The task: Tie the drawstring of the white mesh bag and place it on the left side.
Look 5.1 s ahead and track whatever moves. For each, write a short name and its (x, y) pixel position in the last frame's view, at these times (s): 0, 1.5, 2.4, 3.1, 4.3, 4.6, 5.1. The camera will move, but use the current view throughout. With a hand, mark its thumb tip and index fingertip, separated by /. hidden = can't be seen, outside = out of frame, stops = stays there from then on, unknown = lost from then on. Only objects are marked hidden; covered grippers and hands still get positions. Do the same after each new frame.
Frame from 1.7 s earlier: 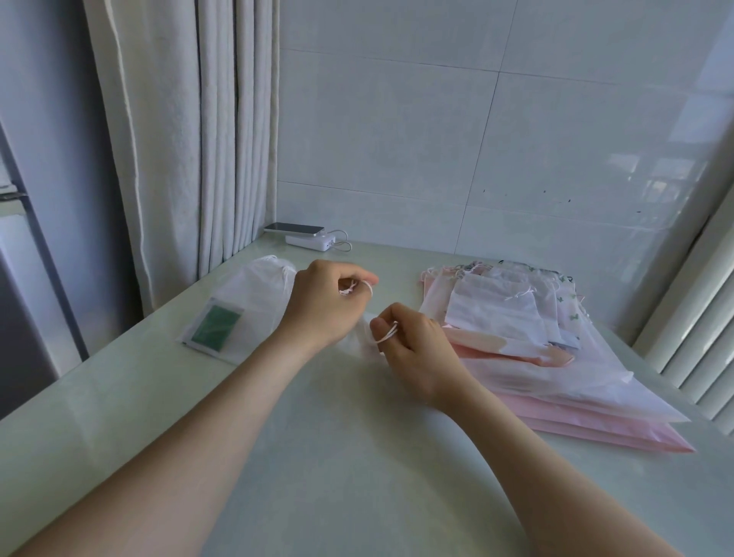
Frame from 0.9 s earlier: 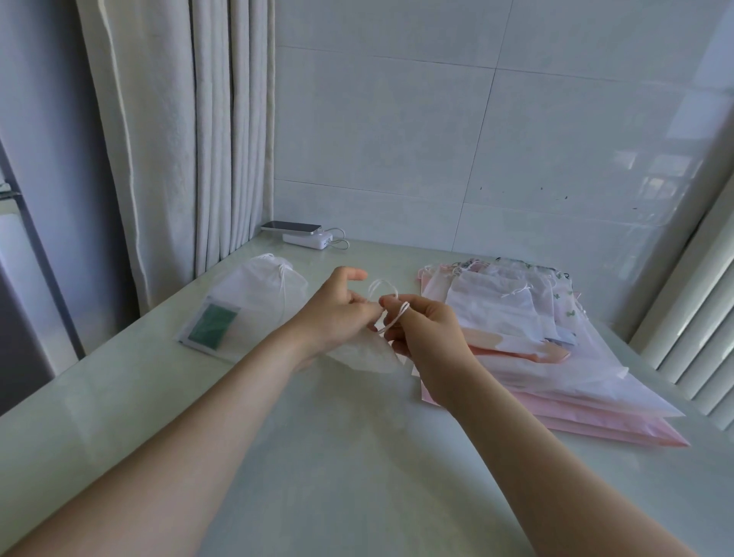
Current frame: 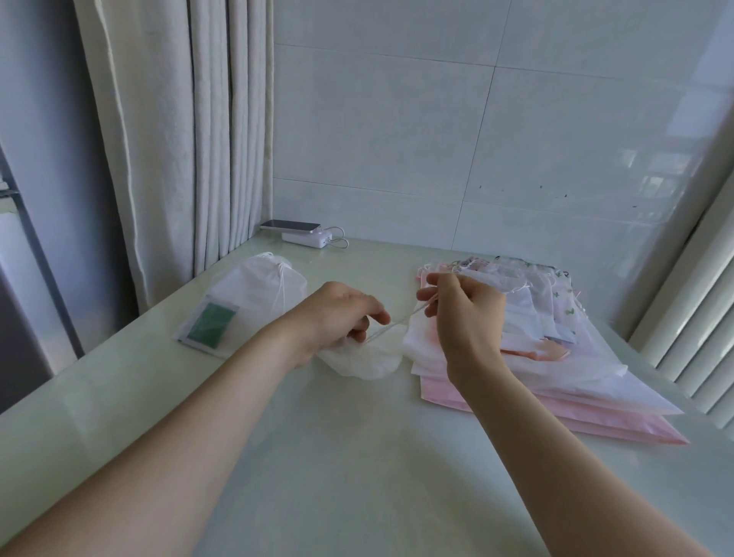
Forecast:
white mesh drawstring bag: (365, 354) (359, 353) (381, 334) (387, 339) (382, 324) (387, 319) (383, 340)
left hand: (377, 310)/(383, 327) (385, 311)/(376, 331) (387, 322)/(385, 302) (386, 290)/(388, 329) (368, 303)/(364, 319) (368, 290)/(364, 306) (376, 280)/(377, 301)
right hand: (445, 288)/(424, 287) (376, 311)/(374, 304) (392, 300)/(386, 314) (393, 301)/(386, 317) (398, 307)/(391, 314) (396, 298)/(416, 320) (388, 310)/(405, 329)

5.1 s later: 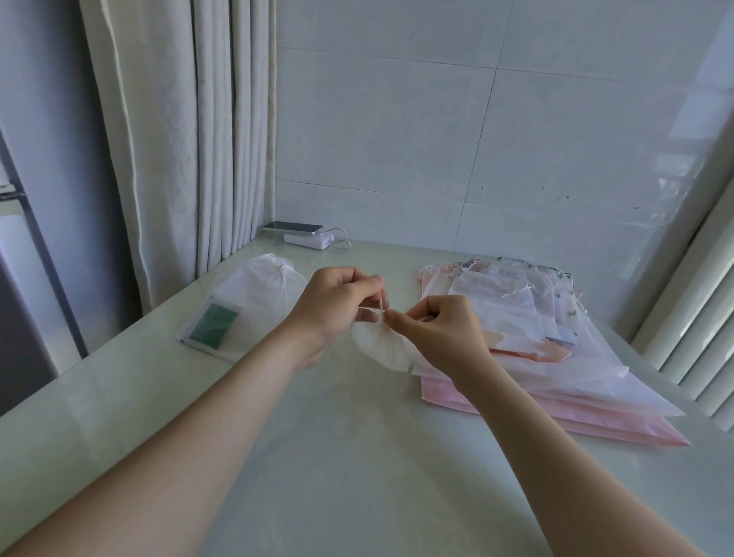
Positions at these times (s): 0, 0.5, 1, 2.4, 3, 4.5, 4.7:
white mesh drawstring bag: (384, 341) (384, 352) (392, 355) (387, 360) (384, 351) (388, 333) (393, 335)
left hand: (377, 281)/(378, 302) (373, 292)/(384, 313) (389, 294)/(383, 313) (392, 331)/(389, 345) (381, 313)/(385, 329) (381, 309)/(376, 304) (380, 308)/(384, 298)
right hand: (389, 311)/(406, 330) (395, 297)/(381, 303) (396, 306)/(397, 315) (425, 282)/(434, 254) (396, 314)/(394, 324) (387, 311)/(383, 318) (390, 310)/(384, 315)

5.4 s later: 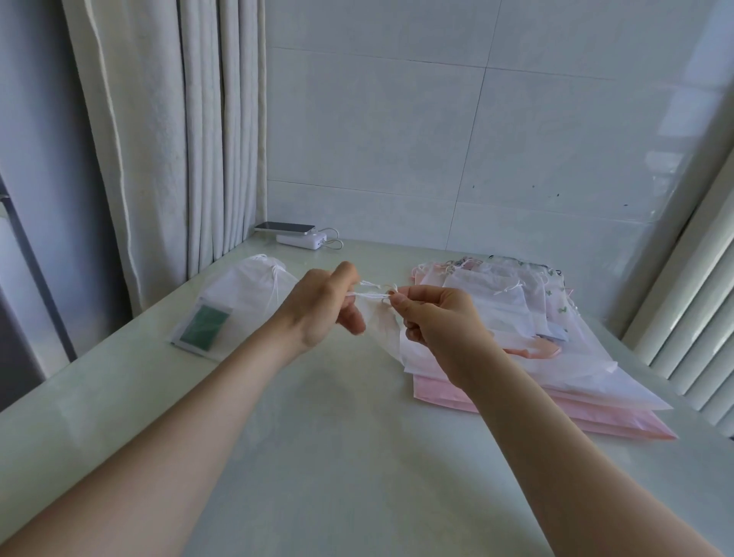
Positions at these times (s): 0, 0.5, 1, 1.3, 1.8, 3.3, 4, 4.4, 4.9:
white mesh drawstring bag: (383, 324) (379, 336) (381, 329) (379, 326) (382, 314) (223, 331) stops
white mesh drawstring bag: (490, 301) (490, 301) (490, 301) (490, 301) (490, 301) (490, 301) (479, 305) (474, 301) (428, 279)
left hand: (353, 275)/(344, 307) (359, 274)/(354, 301) (361, 274)/(348, 309) (346, 277)/(355, 291) (363, 299)/(361, 263) (315, 287)/(330, 284) (371, 349)/(381, 352) (372, 350)/(381, 352) (370, 323)/(373, 308)
right hand: (393, 297)/(390, 302) (377, 311)/(375, 307) (407, 316)/(403, 327) (417, 317)/(420, 328) (405, 276)/(398, 281) (377, 321)/(352, 310) (446, 329)/(445, 334) (445, 327)/(454, 321) (470, 294)/(465, 278)

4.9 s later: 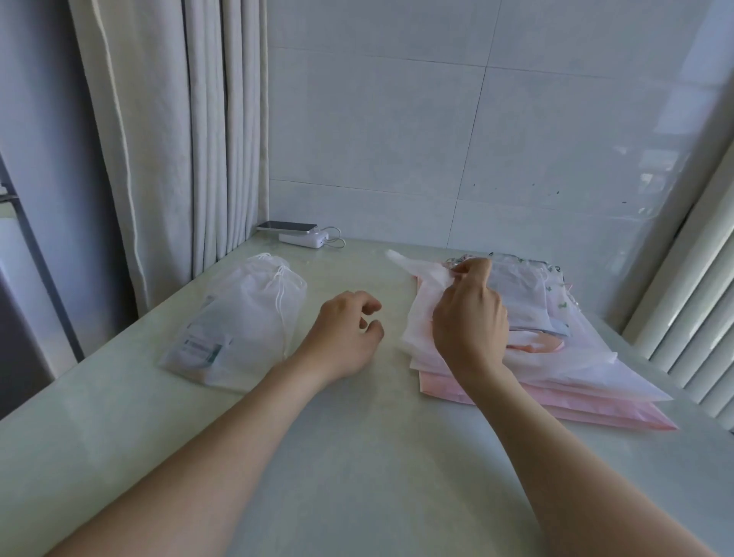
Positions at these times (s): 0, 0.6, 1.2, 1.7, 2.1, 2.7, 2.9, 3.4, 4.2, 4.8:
white mesh drawstring bag: (434, 276) (391, 281) (369, 283) (374, 303) (371, 298) (366, 287) (372, 306) (367, 302) (369, 316) (362, 331)
left hand: (376, 320)/(378, 305) (344, 267)/(334, 271) (333, 269)/(326, 268) (343, 297)/(331, 287) (312, 274)/(319, 271) (305, 270)/(310, 276) (318, 272)/(319, 274) (302, 258)/(304, 290) (315, 249)/(316, 275) (312, 297)/(321, 287)
right hand: (474, 290)/(468, 275) (461, 285)/(467, 273) (403, 264)/(402, 277) (416, 302)/(412, 305) (436, 295)/(424, 285) (457, 278)/(466, 264) (445, 281)/(441, 264) (427, 291)/(415, 294) (419, 296)/(419, 316) (406, 319)/(403, 322)

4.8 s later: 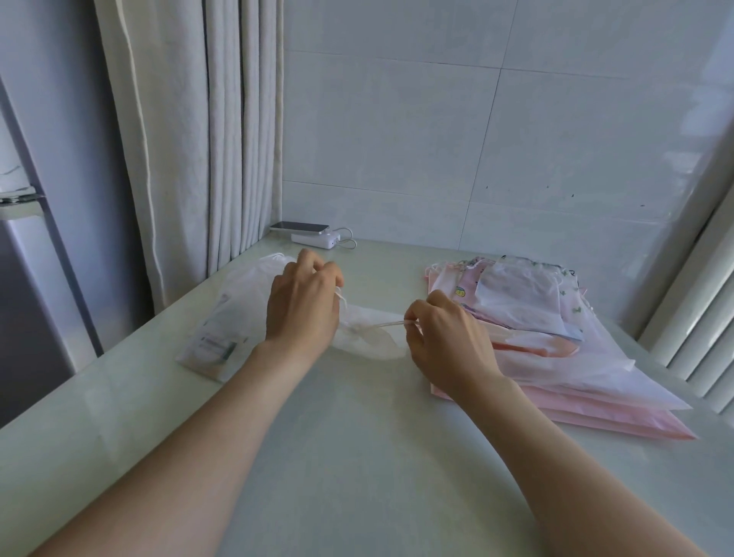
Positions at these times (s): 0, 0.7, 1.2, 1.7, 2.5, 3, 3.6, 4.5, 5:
white mesh drawstring bag: (373, 332) (380, 344) (375, 369) (368, 344) (390, 355) (388, 363) (368, 341) (401, 329) (406, 333)
left hand: (325, 296)/(334, 287) (361, 312)/(330, 323) (355, 319)/(340, 338) (369, 285)/(371, 299) (392, 311)/(395, 321) (406, 320)/(411, 335) (397, 304)/(400, 309) (396, 303)/(394, 306) (391, 278)/(393, 326)
right hand: (417, 321)/(414, 323) (405, 306)/(394, 306) (380, 334)/(373, 342) (381, 342)/(383, 326) (430, 302)/(404, 283) (413, 299)/(391, 287) (382, 314)/(387, 294) (408, 292)/(396, 303) (404, 296)/(394, 305)

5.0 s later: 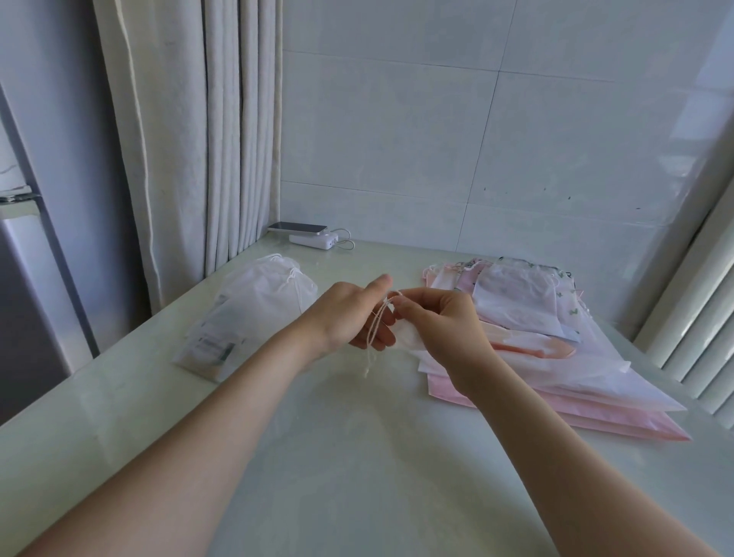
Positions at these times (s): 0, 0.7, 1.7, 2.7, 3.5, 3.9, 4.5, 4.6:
white mesh drawstring bag: (404, 334) (396, 341) (399, 331) (394, 356) (383, 362) (386, 368) (389, 363) (385, 361)
left hand: (389, 280)/(391, 327) (374, 322)/(378, 336) (373, 295)/(376, 312) (384, 292)/(388, 316) (392, 312)/(390, 328) (400, 335)/(389, 350) (395, 320)/(393, 338) (390, 313)/(390, 333)
right hand: (402, 297)/(392, 306) (422, 314)/(399, 311) (407, 310)/(417, 319) (398, 306)/(400, 320) (415, 309)/(411, 315) (421, 295)/(412, 292) (417, 297)/(411, 272) (400, 317)/(400, 301)

